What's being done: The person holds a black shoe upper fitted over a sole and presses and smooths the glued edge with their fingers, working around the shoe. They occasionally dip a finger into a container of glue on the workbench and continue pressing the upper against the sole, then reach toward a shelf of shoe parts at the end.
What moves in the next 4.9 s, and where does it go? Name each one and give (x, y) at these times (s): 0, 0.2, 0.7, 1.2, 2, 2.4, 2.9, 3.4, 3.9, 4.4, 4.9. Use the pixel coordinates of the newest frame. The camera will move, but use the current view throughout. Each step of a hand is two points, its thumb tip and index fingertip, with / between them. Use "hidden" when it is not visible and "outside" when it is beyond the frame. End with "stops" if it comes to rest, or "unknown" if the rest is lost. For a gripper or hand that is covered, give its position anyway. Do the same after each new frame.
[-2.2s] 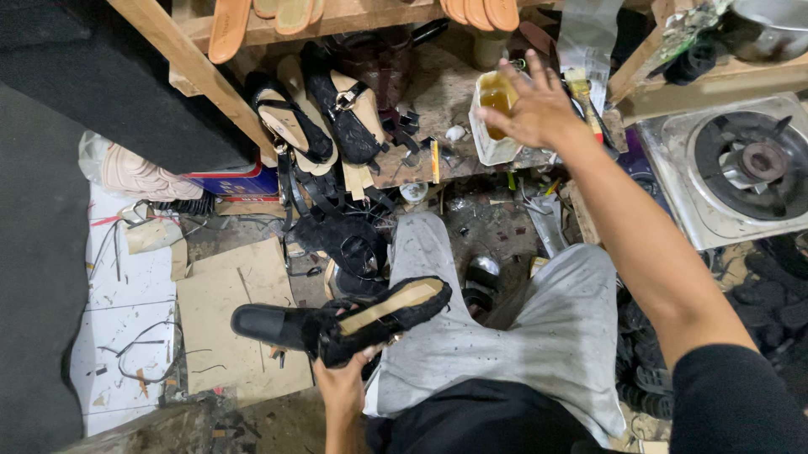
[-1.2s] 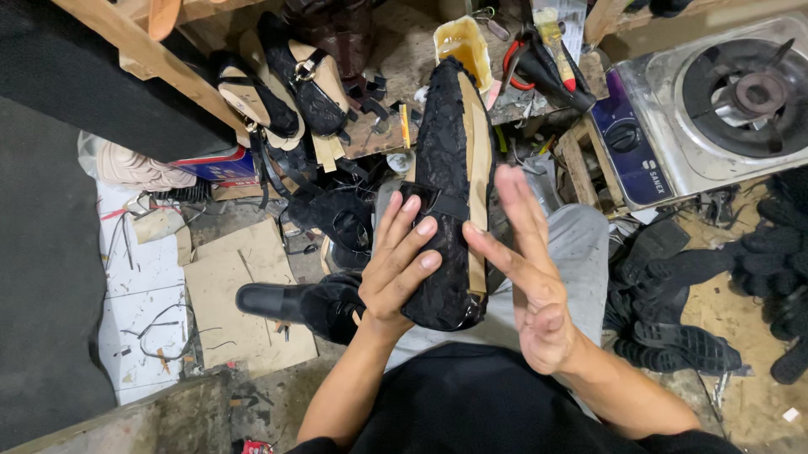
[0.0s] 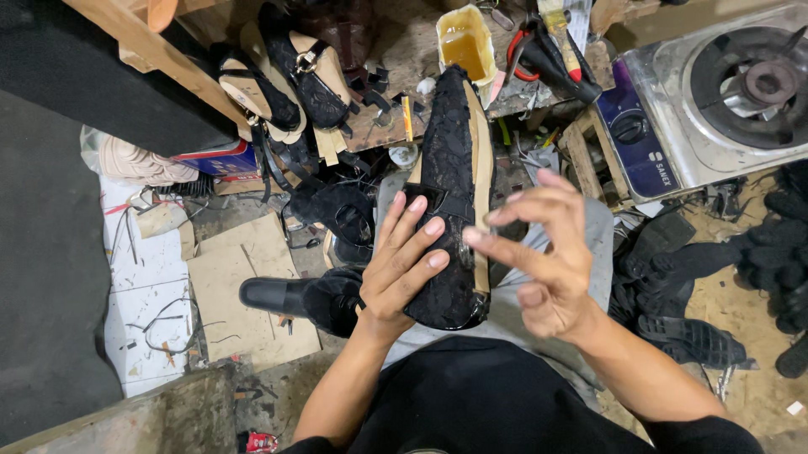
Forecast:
black lace shoe with tan sole: (454, 199) (453, 201) (449, 204) (420, 210) (395, 207) (441, 189) (449, 201) (452, 207) (452, 210) (458, 214) (455, 218)
left hand: (447, 267)/(440, 250) (451, 269)/(443, 250) (448, 272)/(439, 252) (426, 266)/(408, 243) (406, 253)/(377, 228) (440, 251)/(426, 231) (449, 264)/(434, 242) (453, 265)/(437, 239) (454, 264)/(438, 236) stops
right hand: (526, 298)/(474, 244) (529, 304)/(475, 258) (505, 304)/(470, 273) (504, 134)/(480, 137) (481, 70)/(466, 89) (502, 266)/(448, 203) (509, 284)/(468, 225) (521, 305)/(470, 248) (519, 308)/(467, 261) (522, 320)/(468, 278) (507, 291)/(467, 245)

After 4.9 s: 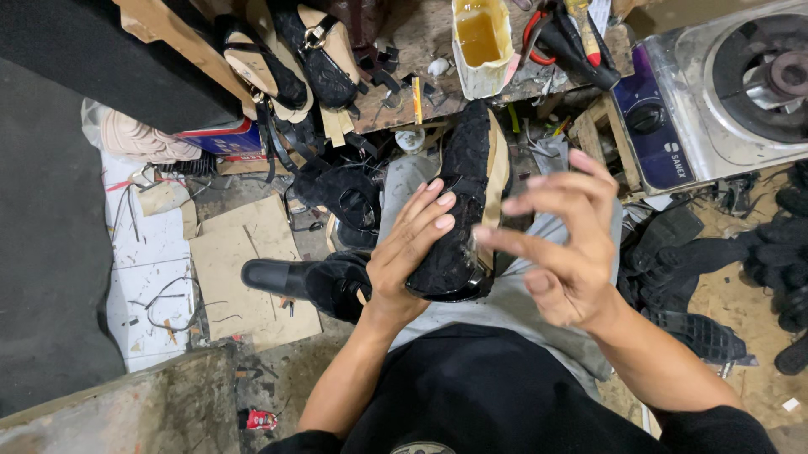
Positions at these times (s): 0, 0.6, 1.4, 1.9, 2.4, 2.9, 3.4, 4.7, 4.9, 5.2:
black lace shoe with tan sole: (468, 202) (468, 205) (469, 226) (472, 249) (466, 248) (461, 250) (467, 233) (452, 202) (448, 201) (439, 196)
left hand: (465, 253)/(453, 216) (466, 252)/(449, 212) (461, 249)/(452, 208) (473, 274)/(457, 213) (475, 288)/(454, 210) (472, 292)/(459, 225) (467, 271)/(453, 208) (448, 253)/(442, 223) (449, 255)/(442, 221) (440, 246)/(432, 213)
right hand: (523, 278)/(481, 230) (505, 295)/(473, 234) (521, 291)/(465, 248) (517, 300)/(470, 255) (504, 303)/(470, 256) (494, 303)/(465, 256) (513, 297)/(477, 260) (499, 259)/(472, 230) (497, 239)/(471, 215) (480, 242)/(452, 222)

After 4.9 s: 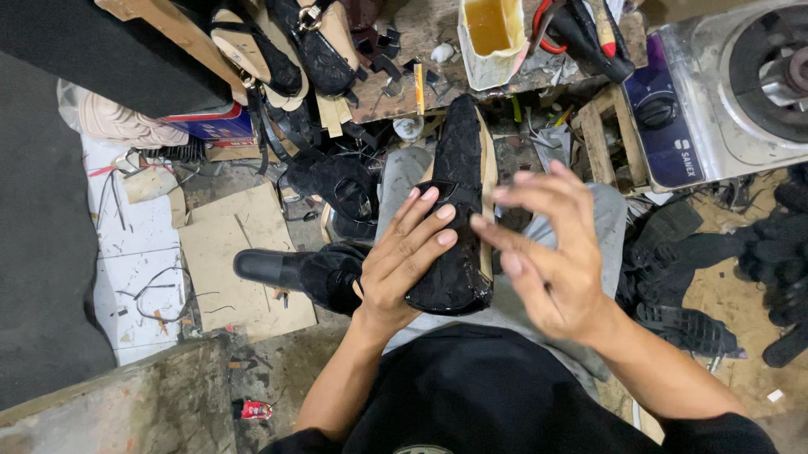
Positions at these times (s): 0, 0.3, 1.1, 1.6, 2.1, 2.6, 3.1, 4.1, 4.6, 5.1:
black lace shoe with tan sole: (458, 207) (448, 201) (405, 188) (449, 173) (461, 198) (467, 202) (473, 209) (476, 226) (474, 248) (469, 260)
left hand: (458, 264)/(452, 230) (447, 253)/(441, 220) (413, 229)/(381, 196) (450, 237)/(435, 211) (455, 259)/(444, 235) (460, 263)/(449, 235) (466, 264)/(453, 231) (473, 272)/(457, 224) (469, 272)/(462, 222) (473, 303)/(452, 225)
right hand: (512, 252)/(484, 224) (495, 256)/(464, 232) (482, 7)/(516, 27) (529, 268)/(457, 206) (539, 288)/(483, 233) (545, 334)/(486, 275) (551, 332)/(486, 278) (538, 317)/(481, 270) (539, 312)/(474, 269) (524, 330)/(470, 271)

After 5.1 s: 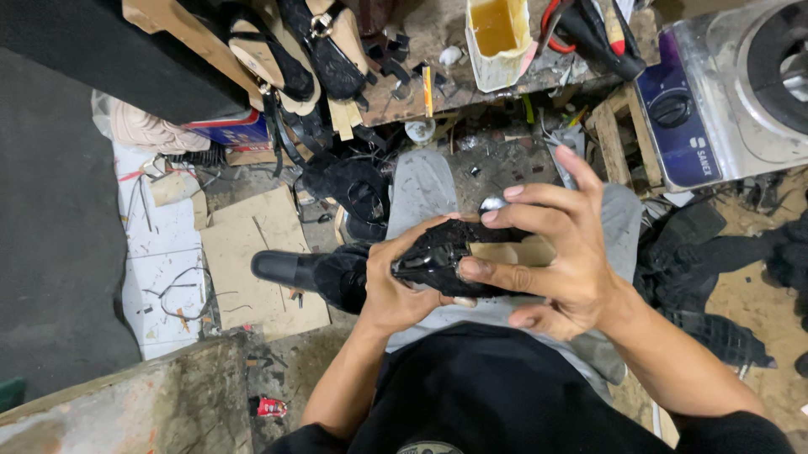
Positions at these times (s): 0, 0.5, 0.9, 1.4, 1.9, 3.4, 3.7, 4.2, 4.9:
black lace shoe with tan sole: (470, 256) (462, 263) (463, 267) (468, 276) (463, 277) (435, 248) (436, 261) (448, 295) (455, 378)
left hand: (474, 299)/(453, 222) (423, 257)/(424, 207) (418, 244)/(431, 198) (430, 230)/(443, 191) (420, 229)/(441, 192) (394, 210)/(404, 155) (399, 225)/(395, 166) (411, 257)/(411, 185) (413, 343)/(424, 250)
right hand: (517, 322)/(467, 265) (484, 281)/(457, 214) (481, 271)/(452, 211) (500, 272)/(459, 201) (469, 259)/(449, 202) (448, 251)/(431, 156) (456, 259)/(449, 187) (488, 306)/(472, 236) outside/(501, 395)

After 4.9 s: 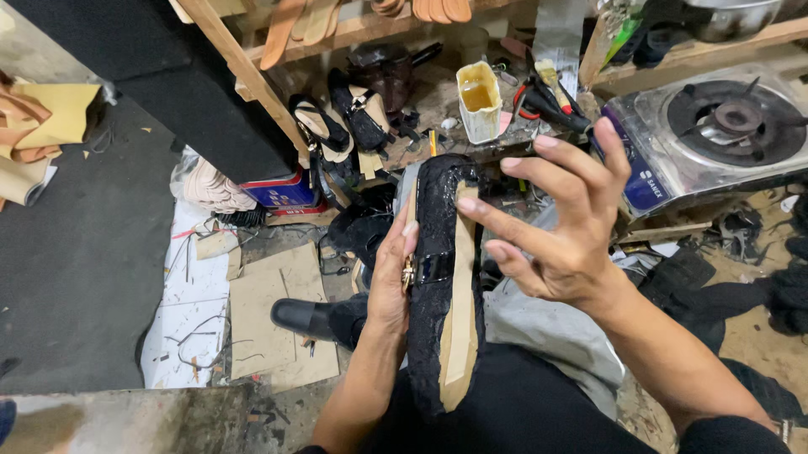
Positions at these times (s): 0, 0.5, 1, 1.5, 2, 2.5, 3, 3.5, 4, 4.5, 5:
black lace shoe with tan sole: (447, 280) (444, 289) (444, 274) (440, 247) (427, 231) (428, 225) (433, 225) (424, 237) (413, 240) (413, 205) (427, 201)
left hand: (414, 229)/(424, 188) (416, 231)/(440, 193) (420, 214)/(443, 187) (417, 197)/(438, 176) (405, 192)/(422, 176) (406, 195)/(413, 173) (407, 189)/(422, 173) (391, 199)/(437, 197) (371, 224)/(421, 212) (376, 188)/(398, 174) (396, 180)/(410, 170)
right hand: (482, 247)/(466, 202) (478, 259)/(460, 214) (468, 233)/(459, 187) (453, 213)/(439, 184) (436, 184)/(426, 162) (446, 165)/(431, 147) (449, 167)/(439, 151) (477, 118)/(457, 119) (464, 116)/(497, 118) (458, 129)/(434, 132) (453, 165)/(438, 142)

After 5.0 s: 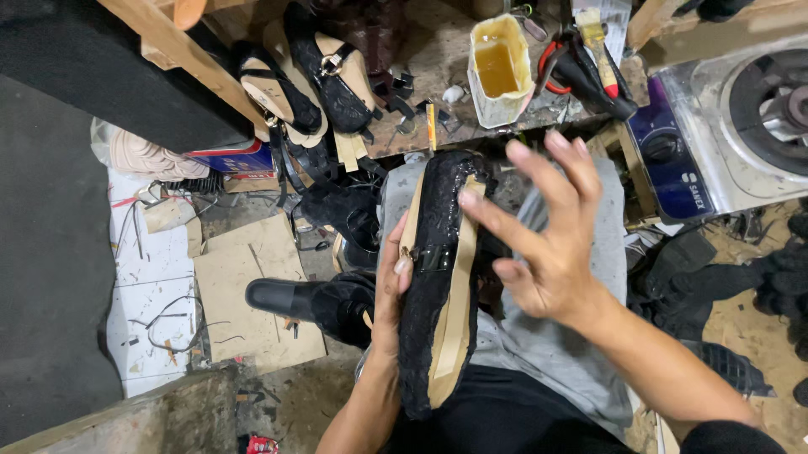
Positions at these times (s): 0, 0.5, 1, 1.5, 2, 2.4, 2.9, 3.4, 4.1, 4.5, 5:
black lace shoe with tan sole: (442, 276) (447, 277) (451, 275) (451, 271) (449, 266) (449, 265) (448, 265) (446, 267) (450, 272) (438, 274) (416, 287)
left hand: (402, 264)/(413, 210) (409, 263)/(418, 208) (409, 265)/(422, 209) (402, 259)/(418, 208) (404, 249)/(416, 206) (400, 249)/(416, 204) (405, 249)/(414, 208) (398, 255)/(412, 210) (412, 253)/(427, 213) (398, 244)/(439, 233) (373, 276)/(423, 263)
right hand: (493, 274)/(463, 207) (496, 298)/(468, 234) (492, 294)/(468, 236) (485, 304)/(462, 244) (480, 312)/(457, 261) (477, 331)/(453, 283) (466, 341)/(448, 296) (467, 316)/(446, 279) (478, 278)/(460, 246) (479, 244)/(461, 241) (474, 81)/(497, 76)

